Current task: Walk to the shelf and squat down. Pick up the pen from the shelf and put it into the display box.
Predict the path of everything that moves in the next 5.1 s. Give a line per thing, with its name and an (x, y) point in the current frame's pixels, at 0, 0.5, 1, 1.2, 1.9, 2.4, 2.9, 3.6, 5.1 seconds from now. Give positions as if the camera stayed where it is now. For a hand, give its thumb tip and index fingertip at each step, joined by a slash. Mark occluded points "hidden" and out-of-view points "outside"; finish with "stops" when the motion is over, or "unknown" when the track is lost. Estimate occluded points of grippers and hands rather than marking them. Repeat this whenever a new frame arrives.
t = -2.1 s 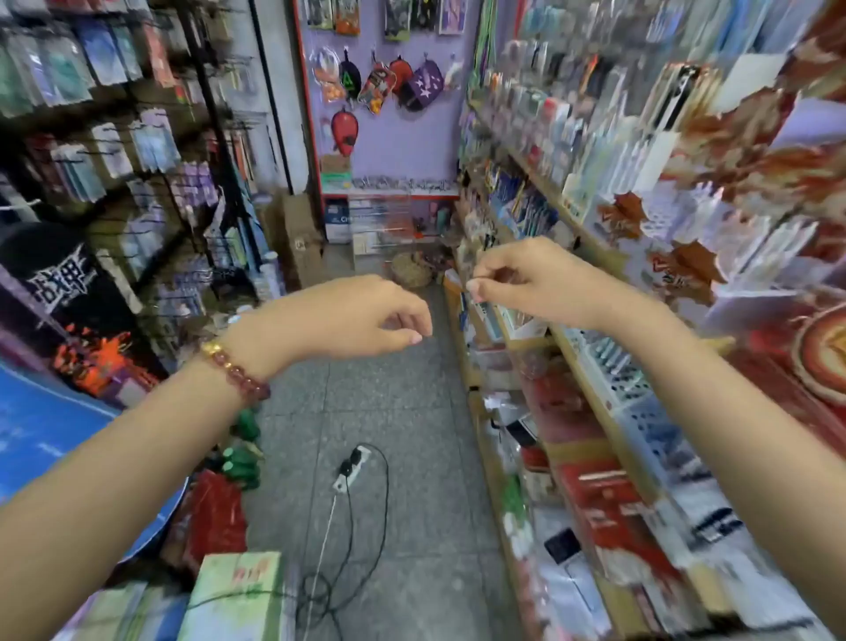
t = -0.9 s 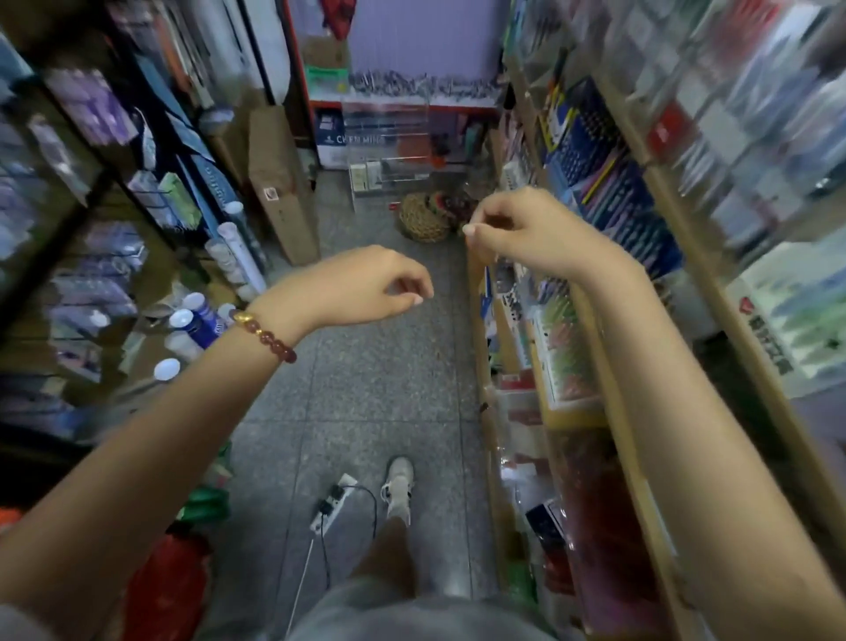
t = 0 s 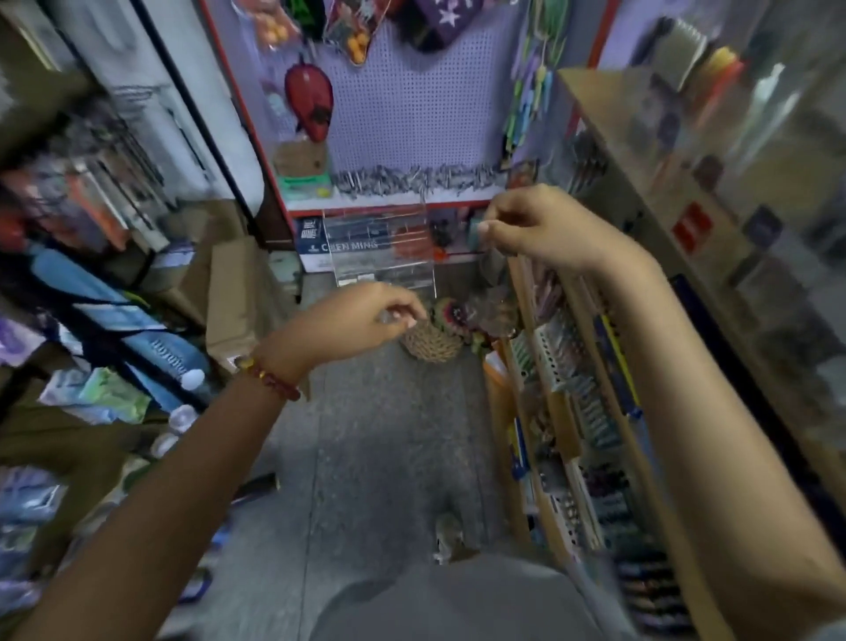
left hand: (408, 320)/(423, 323) (351, 165)/(363, 167) (363, 106)/(374, 107) (378, 93)/(386, 95) (379, 67)/(388, 68) (372, 66)/(380, 66) (377, 65)/(383, 63) (375, 98)/(380, 98) (379, 212)/(377, 212)
right hand: (476, 223)/(490, 241) (393, 116)/(402, 127) (408, 80)/(412, 91) (413, 73)/(416, 81) (408, 55)/(407, 58) (406, 42)/(409, 47) (398, 52)/(401, 58) (402, 99)/(405, 103) (385, 211)/(387, 216)

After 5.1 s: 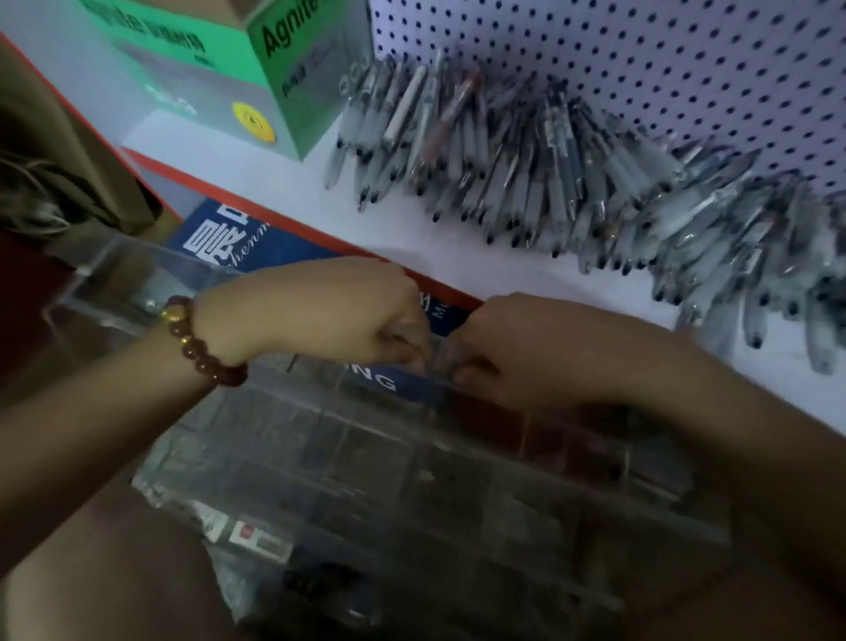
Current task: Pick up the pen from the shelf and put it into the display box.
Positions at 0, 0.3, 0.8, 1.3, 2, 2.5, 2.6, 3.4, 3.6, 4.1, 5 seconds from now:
clear acrylic display box: (383, 476) (397, 452) (382, 460) (370, 491) (522, 458) stops
pile of grey pens: (595, 192) (595, 192) (595, 192) (595, 192) (595, 192) (706, 236) (709, 237) (650, 222) (633, 208) (622, 201) (630, 204)
left hand: (417, 351)/(387, 381) (420, 341)/(383, 350) (414, 348)/(385, 363) (412, 346)/(401, 329) outside outside outside outside outside outside outside
right hand: (451, 364)/(455, 379) (453, 363)/(455, 371) (453, 364)/(441, 369) (447, 374)/(473, 358) outside outside outside outside outside outside outside

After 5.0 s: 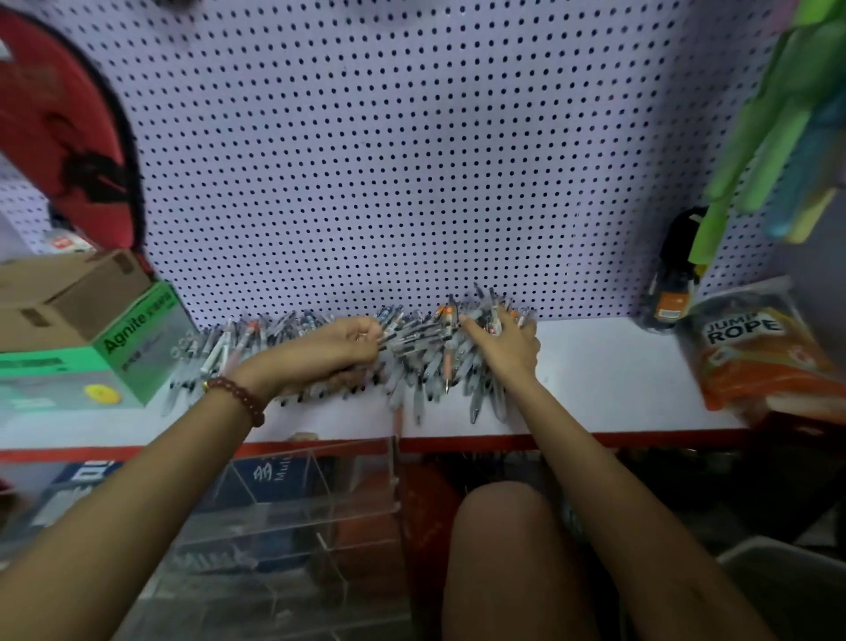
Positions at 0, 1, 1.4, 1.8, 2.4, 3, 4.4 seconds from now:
pile of grey pens: (357, 354) (319, 356) (334, 354) (333, 355) (337, 357) (335, 361) (325, 347)
left hand: (378, 355)/(366, 349) (366, 336)/(364, 313) (407, 340)/(406, 314) (384, 343)/(379, 311) (394, 332)/(397, 291) (448, 358)/(457, 344) (361, 329)/(384, 332)
right hand: (462, 317)/(497, 304) (415, 316)/(438, 301) (457, 320)/(486, 311) (478, 323)/(503, 316) (507, 352)/(523, 352) (522, 337)/(535, 382) (400, 253)/(411, 276)

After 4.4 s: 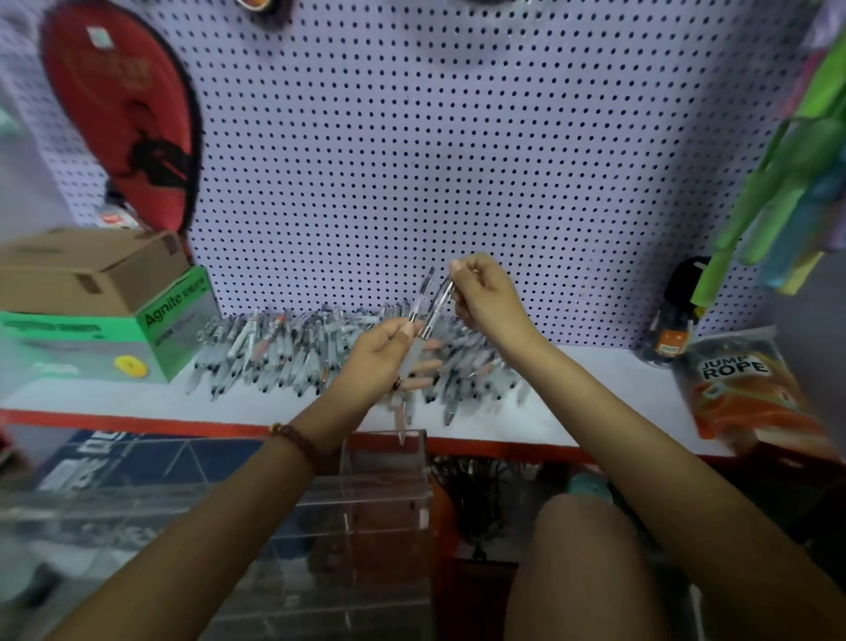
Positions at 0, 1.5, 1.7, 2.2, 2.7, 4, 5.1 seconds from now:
pair of grey pens: (422, 321) outside outside (3, 473) stops
small bunch of grey pens: hidden hidden hidden hidden (138, 331) outside outside
left hand: (409, 325)/(426, 331) (29, 434)/(8, 408) (24, 430)/(26, 418) (7, 399)/outside outside/(1, 396) outside outside
right hand: (451, 262)/(460, 283) (22, 433)/outside (98, 392)/(54, 374) (189, 381)/(161, 380) (146, 322)/(135, 312) (194, 366)/(180, 369) (17, 383)/(5, 349)

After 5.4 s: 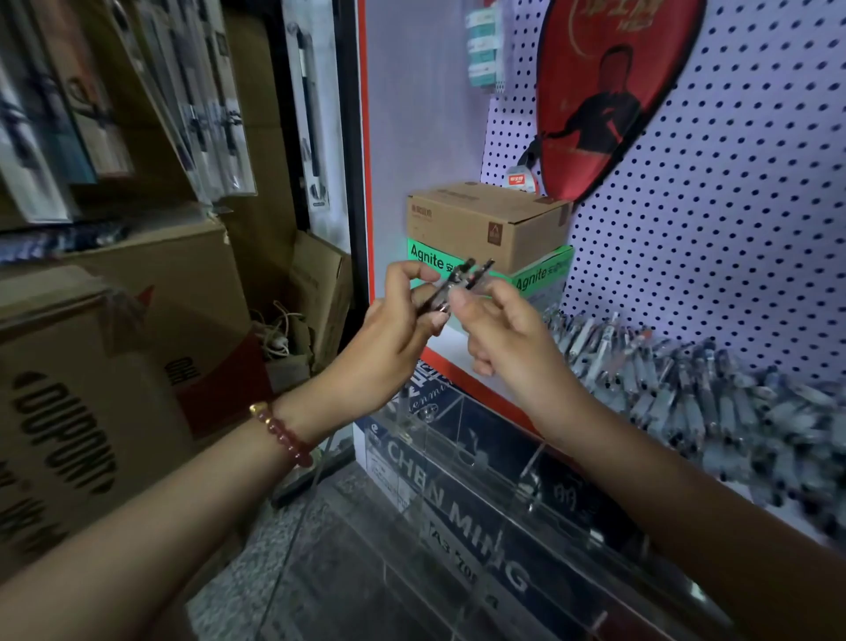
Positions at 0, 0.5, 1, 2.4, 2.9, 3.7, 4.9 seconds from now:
small bunch of grey pens: (447, 289) (511, 285) (432, 364) (414, 397) stops
small bunch of grey pens: hidden hidden hidden hidden hidden (457, 312) (437, 319)
left hand: (449, 309)/(441, 281) (457, 427)/(445, 385) (399, 334)/(410, 313) (422, 332)/(408, 359) (418, 297)/(426, 337) (447, 281)/(474, 275) (441, 316)/(458, 307)
right hand: (445, 289)/(445, 292) (526, 248)/(521, 254) (421, 339)/(442, 352) (483, 348)/(452, 337) (537, 361)/(504, 347) (478, 352)/(479, 350) (570, 287)/(579, 294)

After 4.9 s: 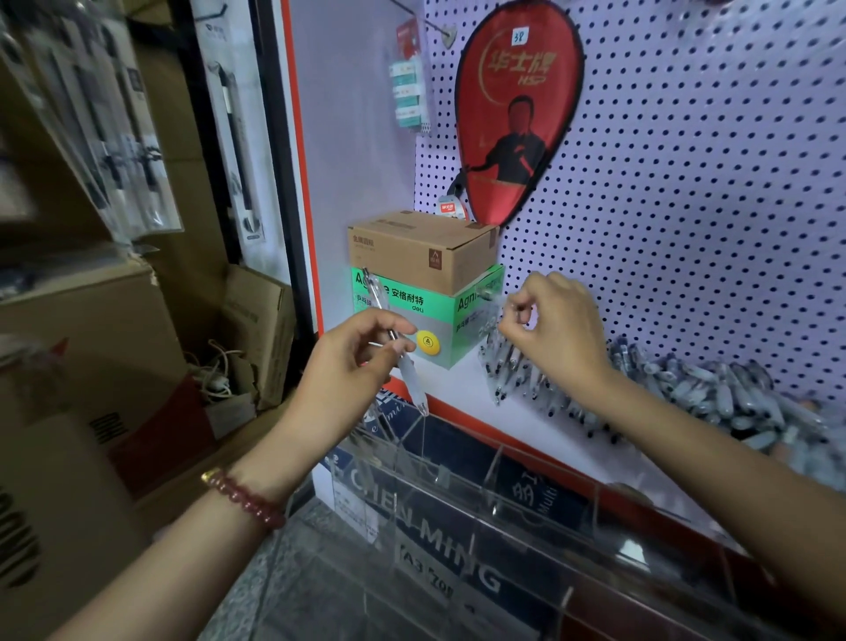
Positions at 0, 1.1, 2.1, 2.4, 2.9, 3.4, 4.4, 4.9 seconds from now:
pair of grey pens: (375, 424) hidden (359, 409) (353, 399) (355, 403) (351, 396) hidden hidden
small bunch of grey pens: (386, 426) hidden (368, 407) (361, 398) (362, 401) (358, 395) hidden hidden
small bunch of grey pens: (395, 344) (405, 336) (390, 409) (371, 406) (369, 400) (364, 393) hidden hidden
left hand: (398, 341)/(413, 332) (397, 375)/(372, 343) (359, 387)/(373, 375) (363, 373)/(374, 354) (398, 390)/(371, 353) (379, 393)/(376, 364) (398, 340)/(416, 337) (424, 332)/(442, 322)
right hand: (507, 303)/(515, 309) (400, 304)/(402, 324) (381, 408)/(399, 413) (365, 422)/(371, 386) (380, 412)/(370, 380) (406, 400)/(383, 379) (497, 359)/(478, 355) (473, 354)/(496, 360)

